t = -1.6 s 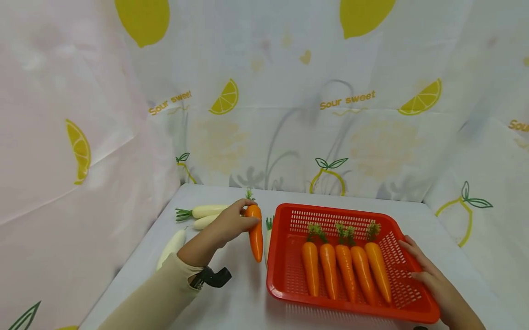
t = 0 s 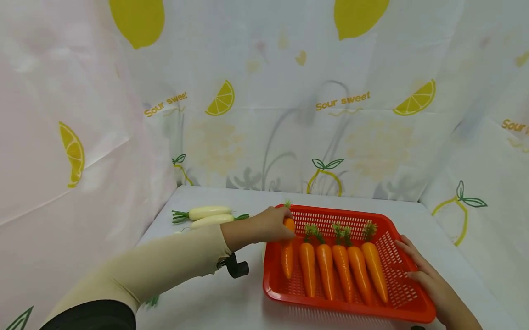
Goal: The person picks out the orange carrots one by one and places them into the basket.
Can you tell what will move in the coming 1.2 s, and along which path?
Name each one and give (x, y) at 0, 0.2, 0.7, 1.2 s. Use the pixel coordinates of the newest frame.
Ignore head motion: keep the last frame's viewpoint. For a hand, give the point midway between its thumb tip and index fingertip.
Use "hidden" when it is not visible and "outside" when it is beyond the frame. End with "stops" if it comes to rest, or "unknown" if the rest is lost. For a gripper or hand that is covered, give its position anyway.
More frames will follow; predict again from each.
orange carrot: (287, 248) (293, 254) (297, 264) (289, 263)
left hand: (290, 232) (294, 238) (298, 243) (298, 245)

